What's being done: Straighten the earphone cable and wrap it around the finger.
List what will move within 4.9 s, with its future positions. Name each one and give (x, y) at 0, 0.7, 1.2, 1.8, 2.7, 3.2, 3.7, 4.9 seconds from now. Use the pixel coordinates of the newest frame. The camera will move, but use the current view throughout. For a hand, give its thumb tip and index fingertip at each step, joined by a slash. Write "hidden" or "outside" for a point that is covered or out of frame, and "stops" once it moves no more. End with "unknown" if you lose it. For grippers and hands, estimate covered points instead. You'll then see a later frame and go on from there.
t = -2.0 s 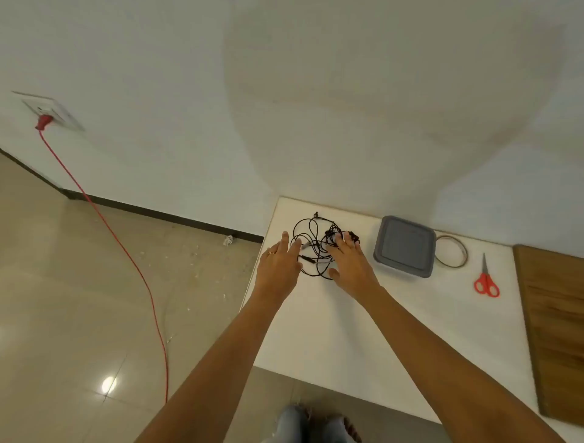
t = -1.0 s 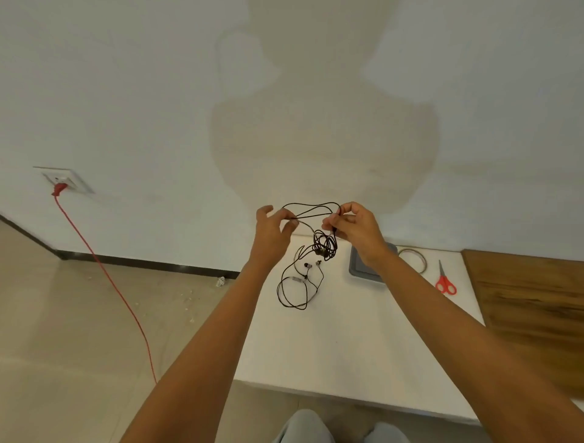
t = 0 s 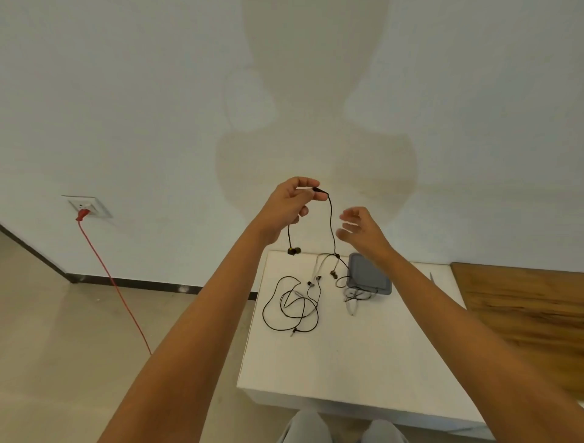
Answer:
black earphones with black earbuds: (336, 256) (326, 237) (351, 279) (352, 302) (356, 282) (356, 327) (358, 310) (366, 322)
left hand: (309, 192)/(316, 186) (274, 161)/(285, 160) (333, 265)/(319, 242) (333, 259)/(345, 272) (293, 282)/(293, 296) (368, 278)/(370, 280) (280, 270)/(290, 290) (335, 262)/(329, 285)
right hand: (336, 231)/(341, 217) (338, 259)/(333, 262) (332, 254)/(327, 260) (359, 272)/(358, 274) (396, 261)/(395, 263) (358, 269)/(358, 273) (418, 257)/(417, 264) (427, 236)/(419, 238)

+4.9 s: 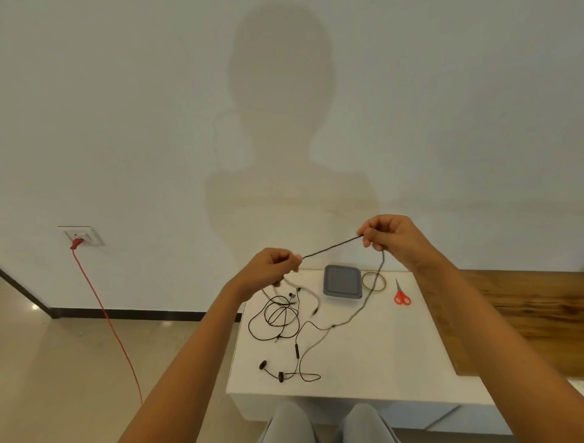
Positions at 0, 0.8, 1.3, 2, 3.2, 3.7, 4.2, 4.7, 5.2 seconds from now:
black earphones with black earbuds: (330, 306) (335, 333) (345, 335) (333, 340) (335, 330) (327, 331) (326, 309) (318, 304) (321, 292)
left hand: (301, 256)/(298, 274) (318, 258)/(322, 271) (283, 255)/(290, 270) (312, 254)/(318, 270) (316, 248)/(324, 258) (313, 261)/(319, 273) (312, 252)/(317, 265) (307, 252)/(314, 263) (314, 269)/(323, 285)
right hand: (368, 233)/(362, 235) (333, 270)/(318, 268) (384, 249)/(374, 253) (354, 244)/(344, 247) (328, 265)/(322, 269) (325, 288)/(323, 301) (323, 271)/(318, 279) (327, 298)/(326, 321) (337, 236)/(340, 254)

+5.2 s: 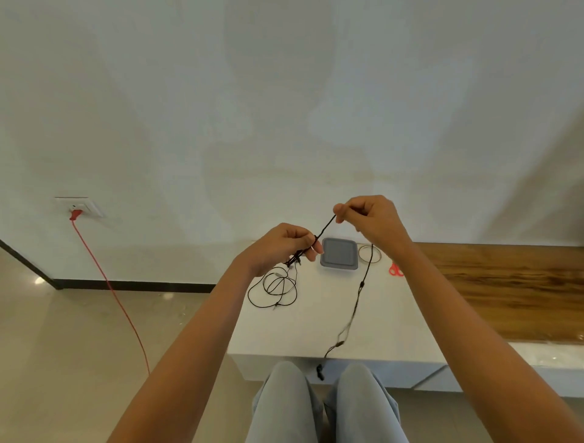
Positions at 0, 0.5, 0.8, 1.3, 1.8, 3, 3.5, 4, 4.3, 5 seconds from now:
black earphones with black earbuds: (318, 256) (306, 225) (303, 242) (319, 249) (308, 226) (297, 232) (313, 258) (307, 257) (308, 243) (302, 235)
left hand: (312, 234)/(319, 249) (293, 189)/(301, 193) (300, 211)/(309, 220) (321, 225)/(327, 239) (301, 194)/(308, 202) (291, 203)/(299, 211) (316, 240)/(323, 255) (310, 227)/(318, 240) (305, 214)/(311, 224) (301, 203)/(309, 212)
right hand: (335, 202)/(337, 219) (315, 244)/(315, 265) (313, 249)/(316, 271) (323, 203)/(329, 209) (323, 237)/(321, 259) (320, 265)/(319, 276) (321, 243)/(327, 239) (323, 231)/(323, 234) (326, 229)/(324, 237) (330, 251)/(329, 249)

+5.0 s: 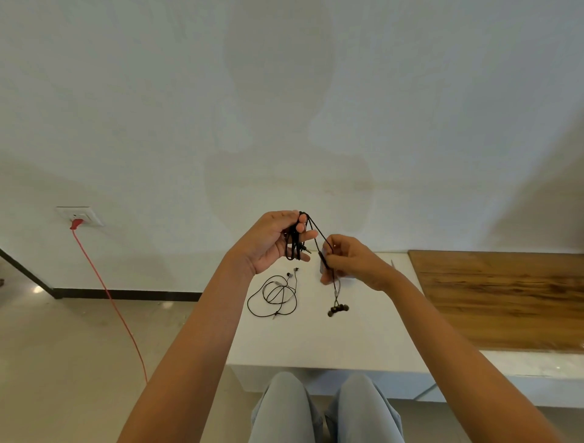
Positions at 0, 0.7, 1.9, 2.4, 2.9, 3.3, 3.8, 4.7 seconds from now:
black earphones with black earbuds: (301, 245) (292, 232) (300, 233) (290, 230) (304, 258) (308, 271) (316, 262) (319, 277)
left hand: (300, 213)/(308, 222) (290, 202)/(297, 210) (300, 202)/(308, 210) (289, 207)/(298, 213) (313, 238)/(318, 254) (318, 247)/(325, 261) (309, 235)/(315, 242) (318, 252)/(318, 265)
right hand: (329, 261)/(328, 258) (344, 278)/(339, 282) (317, 237)/(309, 255) (300, 275)/(302, 298) (311, 257)/(313, 258) (318, 244)/(317, 238) (320, 243)/(313, 232) (324, 258)/(318, 255)

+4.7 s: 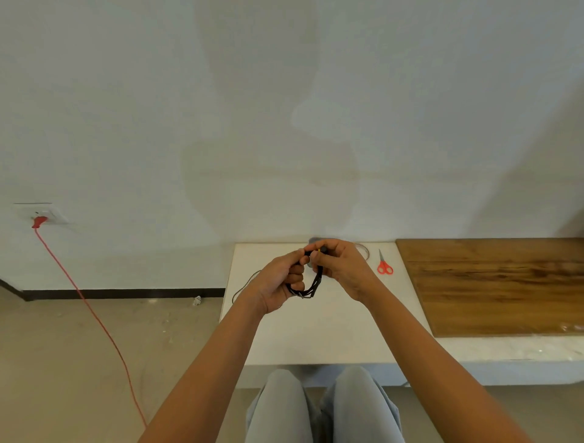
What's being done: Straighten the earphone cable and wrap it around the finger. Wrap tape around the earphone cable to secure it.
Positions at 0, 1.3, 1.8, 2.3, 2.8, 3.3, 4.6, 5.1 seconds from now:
black earphones with black earbuds: (306, 276) (312, 278) (309, 251) (294, 257) (292, 263) (313, 260) (328, 247) (325, 248)
roll of clear tape: (360, 252) (361, 252) (317, 244) (314, 253) (344, 301) (347, 303) (335, 288) (325, 288)
left hand: (304, 249)/(305, 263) (303, 264)/(311, 270) (315, 232)/(322, 242) (300, 231)/(300, 242) (286, 232)/(304, 249) (340, 273)/(328, 272) (348, 252)/(353, 259) (351, 264)/(342, 247)
right hand: (310, 255)/(305, 251) (356, 257)/(357, 260) (324, 257)/(319, 251) (326, 264)/(329, 257) (336, 255)/(326, 257) (343, 243)/(329, 251) (339, 231)/(328, 231) (341, 234)/(329, 234)

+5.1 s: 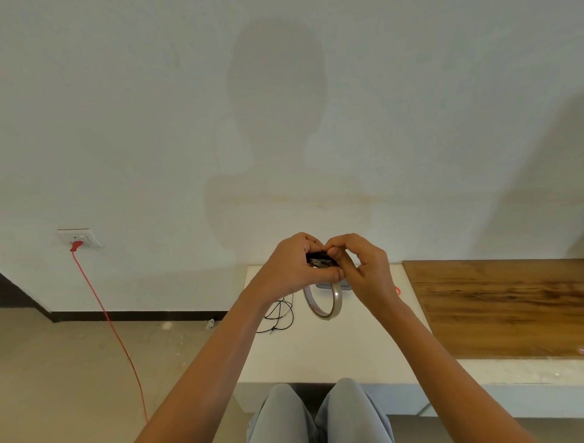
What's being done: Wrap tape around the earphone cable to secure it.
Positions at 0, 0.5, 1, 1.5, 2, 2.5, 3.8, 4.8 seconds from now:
black earphones with black earbuds: (322, 259) (324, 266) (326, 272) (326, 278) (324, 274) (301, 273) (313, 319) (310, 316)
roll of clear tape: (323, 295) (332, 302) (314, 301) (313, 297) (315, 294) (310, 289) (336, 342) (331, 340)
left hand: (344, 273)/(336, 259) (338, 278)/(322, 247) (328, 277)/(318, 258) (324, 278)/(321, 265) (323, 270)/(319, 269) (300, 258)/(298, 263) (312, 311)/(313, 313) (309, 311)/(309, 311)
right hand: (336, 247)/(326, 248) (330, 247)/(322, 254) (322, 252)/(320, 266) (319, 262)/(322, 262) (325, 256)/(327, 250) (326, 288)/(327, 280) (343, 352)/(337, 338) (376, 309)/(383, 300)

